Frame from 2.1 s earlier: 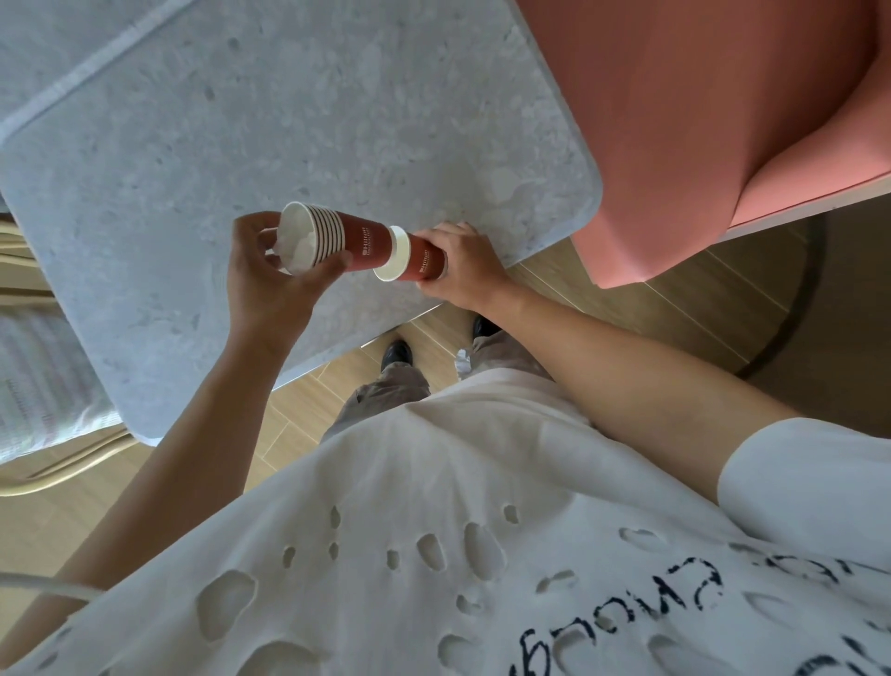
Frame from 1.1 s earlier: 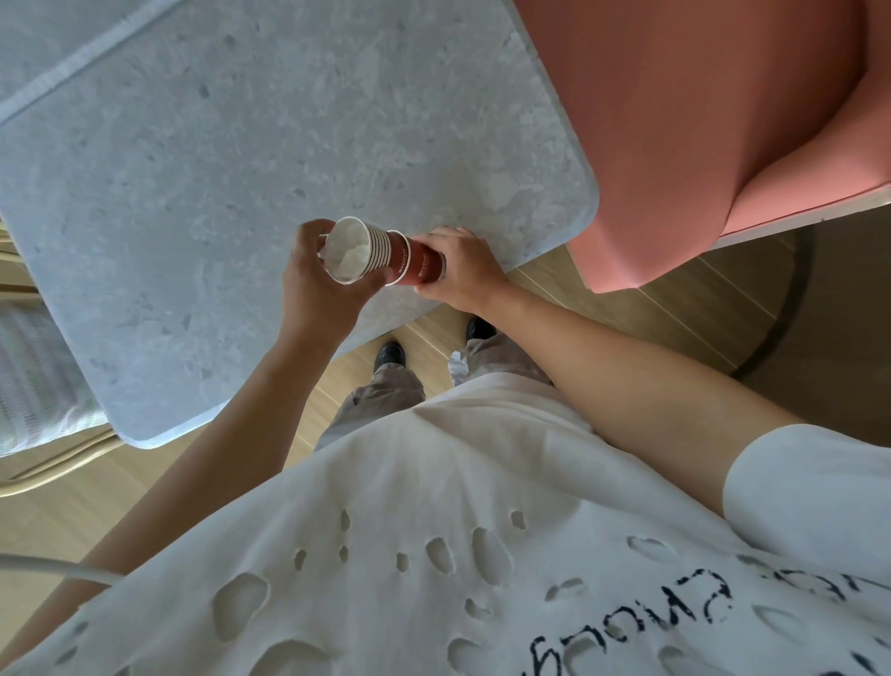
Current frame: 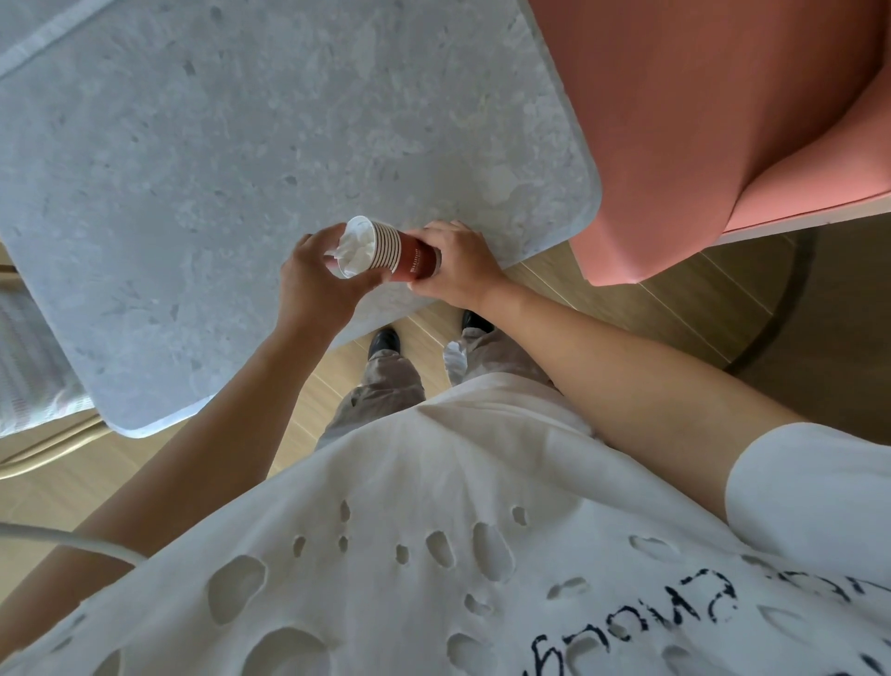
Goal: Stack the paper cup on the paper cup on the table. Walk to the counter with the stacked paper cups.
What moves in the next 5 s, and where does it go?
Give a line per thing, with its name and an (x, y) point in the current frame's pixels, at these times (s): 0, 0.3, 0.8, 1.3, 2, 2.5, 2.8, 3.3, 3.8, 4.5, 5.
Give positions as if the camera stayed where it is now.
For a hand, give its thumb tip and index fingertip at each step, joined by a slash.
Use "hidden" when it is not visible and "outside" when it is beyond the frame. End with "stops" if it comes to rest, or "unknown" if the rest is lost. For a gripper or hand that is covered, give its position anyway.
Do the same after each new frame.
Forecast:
stack of red paper cups: (374, 248) (384, 243) (372, 260) (248, 338) outside outside outside outside outside outside outside
single red paper cup: (412, 258) (418, 257) (408, 267) (295, 352) outside outside outside outside outside outside outside
left hand: (387, 276)/(347, 227) (399, 270)/(358, 220) (393, 291)/(340, 243) (260, 386)/(177, 345) outside outside outside unknown
right hand: (410, 283)/(408, 239) (406, 284)/(414, 251) (404, 295)/(400, 249) (306, 373)/(292, 310) outside outside outside outside outside outside outside

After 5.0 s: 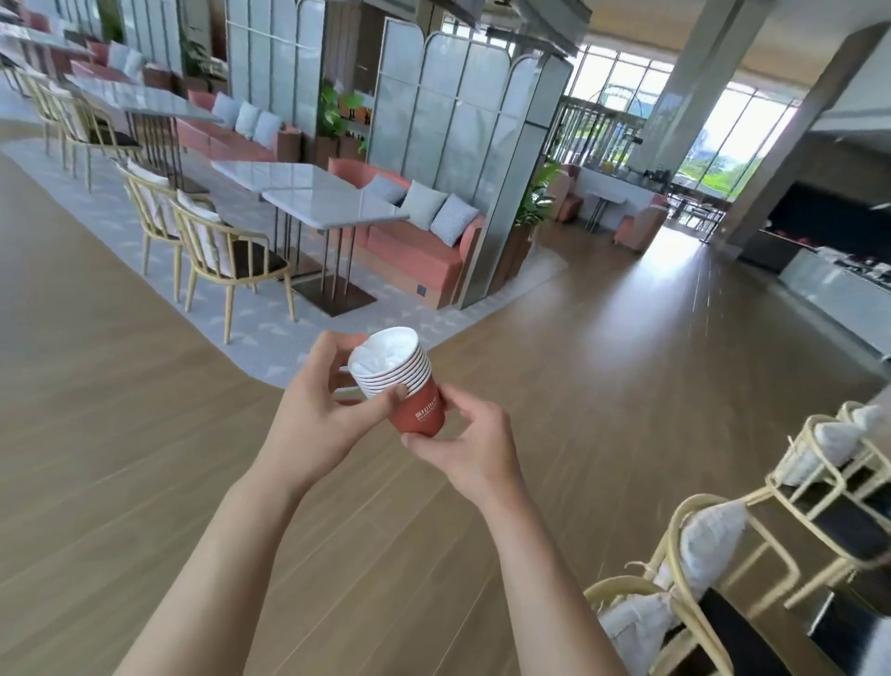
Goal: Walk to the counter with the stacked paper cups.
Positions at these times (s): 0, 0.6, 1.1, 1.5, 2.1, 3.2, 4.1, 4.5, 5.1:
stack of red paper cups: (393, 365) (480, 297) (560, 297) (582, 299) (559, 265) (614, 268) (686, 288) (683, 266) (666, 246)
single red paper cup: (416, 407) (493, 324) (567, 320) (587, 318) (562, 279) (618, 280) (685, 299) (683, 275) (668, 254)
left hand: (399, 390)/(376, 352) (491, 306)/(474, 284) (568, 302)/(557, 286) (586, 301)/(579, 286) (559, 263)/(556, 256) (619, 270)/(615, 260) (686, 293)/(689, 282) (683, 269)/(682, 262) (668, 245)/(664, 242)
right hand: (402, 437)/(417, 399) (480, 345)/(487, 324) (554, 335)/(562, 320) (575, 333)/(586, 321) (553, 292)/(565, 280) (609, 286)/(619, 282) (675, 301)/(687, 303) (675, 279)/(685, 277) (662, 259)/(670, 257)

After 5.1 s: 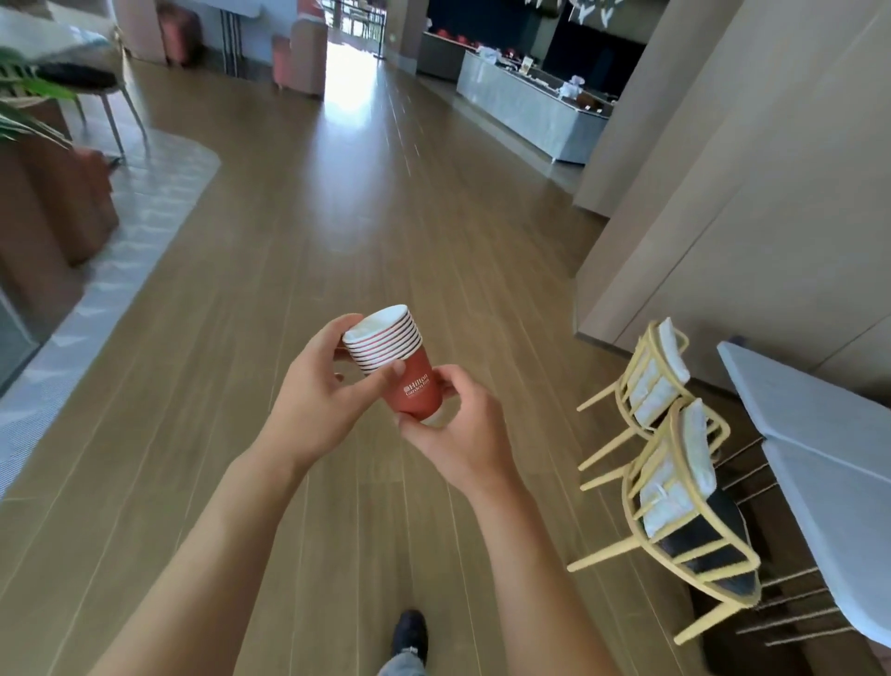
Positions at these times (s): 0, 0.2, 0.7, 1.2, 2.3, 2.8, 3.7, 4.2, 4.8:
stack of red paper cups: (386, 343) (385, 296) (438, 220) (445, 198) (312, 113) (304, 90) (312, 72) (287, 46) (262, 32)
single red paper cup: (411, 386) (409, 333) (455, 247) (459, 221) (327, 129) (317, 105) (322, 85) (293, 59) (269, 45)
left hand: (397, 363)/(370, 320) (399, 311)/(372, 278) (450, 230)/(426, 207) (456, 206)/(438, 188) (321, 118)/(310, 110) (313, 95)/(301, 85) (320, 70)/(305, 65) (291, 47)/(283, 41) (266, 32)/(257, 25)
right hand: (399, 415)/(421, 383) (400, 359)/(416, 333) (449, 264)/(458, 247) (452, 236)/(460, 223) (325, 142)/(331, 132) (316, 118)/(320, 110) (319, 96)/(324, 93) (290, 68)/(297, 67) (268, 54)/(272, 49)

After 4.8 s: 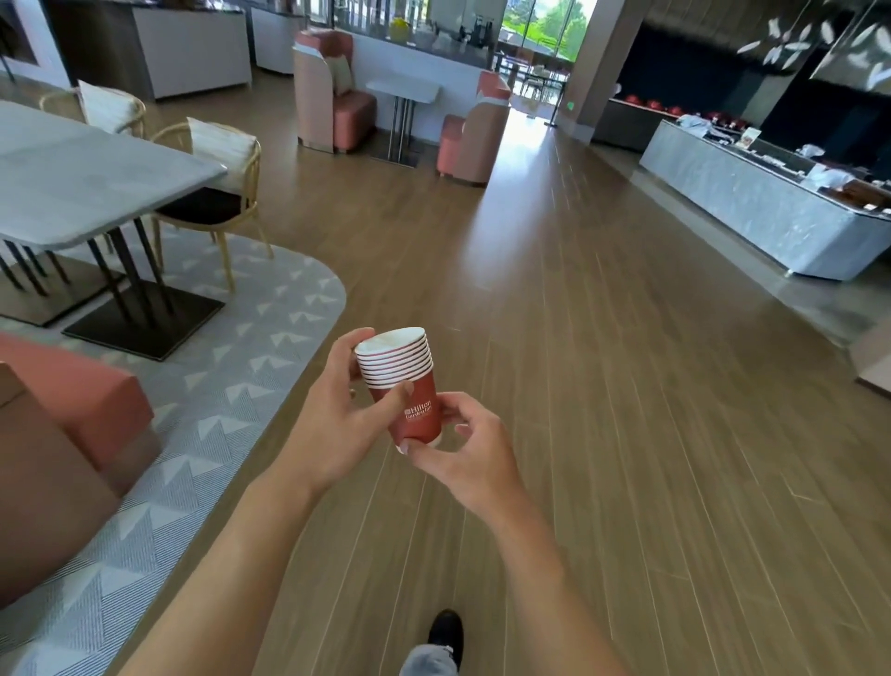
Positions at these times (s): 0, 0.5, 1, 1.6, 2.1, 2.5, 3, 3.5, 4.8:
stack of red paper cups: (394, 362) (472, 258) (524, 234) (496, 187) (432, 151) (407, 143) (416, 124) (418, 116) (360, 80)
single red paper cup: (412, 411) (488, 291) (536, 261) (502, 207) (439, 168) (415, 158) (424, 136) (425, 128) (367, 90)
left hand: (409, 387)/(382, 335) (486, 274)/(465, 241) (541, 241)/(518, 220) (504, 190)/(492, 177) (438, 158)/(429, 140) (413, 146)/(399, 134) (423, 124)/(406, 115) (424, 117)/(411, 109) (363, 76)/(355, 80)
right hand: (402, 444)/(420, 406) (483, 313)/(489, 290) (527, 280)/(532, 263) (496, 222)/(504, 212) (434, 180)/(440, 172) (412, 170)/(417, 161) (421, 147)/(424, 139) (423, 136)/(425, 131) (366, 98)/(368, 93)

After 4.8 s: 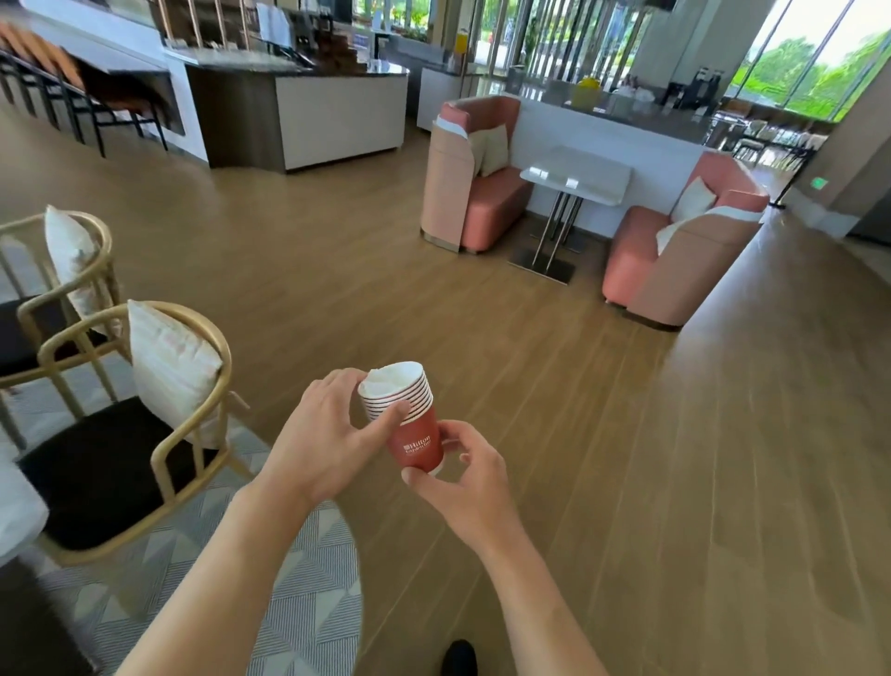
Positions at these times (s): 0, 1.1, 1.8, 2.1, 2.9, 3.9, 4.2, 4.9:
stack of red paper cups: (398, 394) (507, 256) (410, 169) (367, 156) (379, 121) (353, 98) (324, 86) (305, 77)
single red paper cup: (415, 442) (519, 281) (418, 187) (379, 173) (389, 135) (360, 109) (332, 97) (313, 87)
left hand: (404, 402)/(380, 389) (520, 248)/(504, 258) (412, 157)/(407, 168) (371, 147)/(365, 156) (383, 114)/(377, 122) (356, 92)/(351, 99) (325, 81)/(322, 84) (307, 72)/(303, 75)
right hand: (404, 474)/(425, 434) (511, 301)/(519, 284) (415, 204)/(423, 194) (377, 189)/(383, 178) (389, 148)/(391, 138) (360, 121)/(363, 114) (331, 107)/(334, 101) (314, 98)/(314, 92)

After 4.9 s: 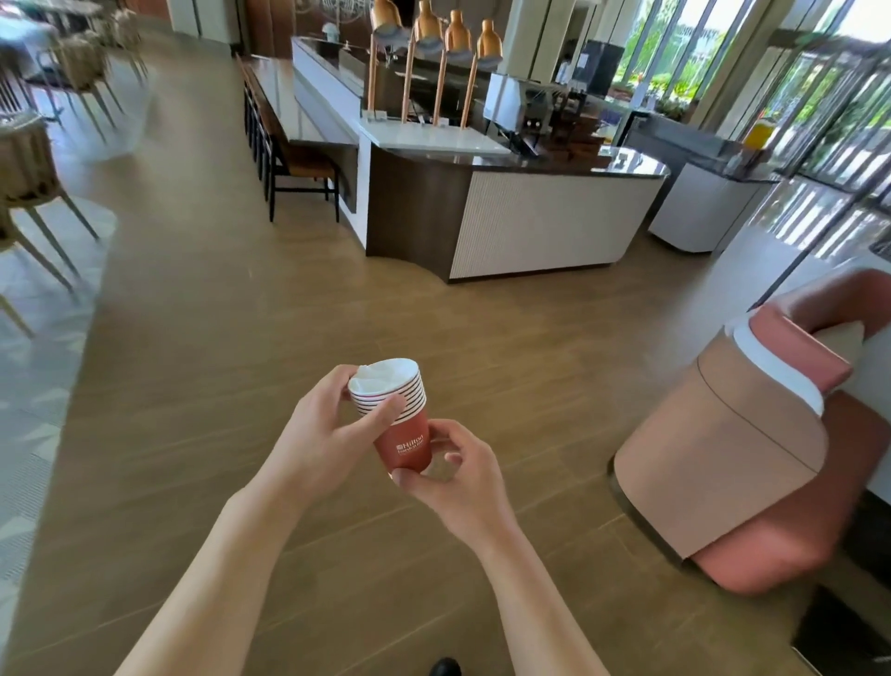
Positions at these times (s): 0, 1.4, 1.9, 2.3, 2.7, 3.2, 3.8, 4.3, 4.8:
stack of red paper cups: (388, 392) (530, 220) (489, 183) (499, 175) (539, 163) (568, 172) (570, 169) (560, 150) (551, 138)
single red paper cup: (404, 440) (534, 241) (495, 199) (505, 190) (545, 177) (573, 184) (574, 179) (564, 159) (556, 146)
left hand: (394, 395)/(384, 385) (536, 215)/(528, 215) (493, 174)/(488, 180) (505, 166)/(498, 172) (547, 155)/(538, 160) (577, 166)/(567, 166) (576, 163)/(566, 163) (565, 145)/(556, 146) (558, 132)/(545, 133)
right hand: (394, 475)/(412, 434) (527, 258)/(537, 247) (491, 215)/(498, 204) (500, 206)/(506, 196) (539, 191)/(543, 181) (565, 195)/(571, 188) (568, 188)/(573, 184) (559, 167)/(564, 163) (551, 154)/(555, 150)

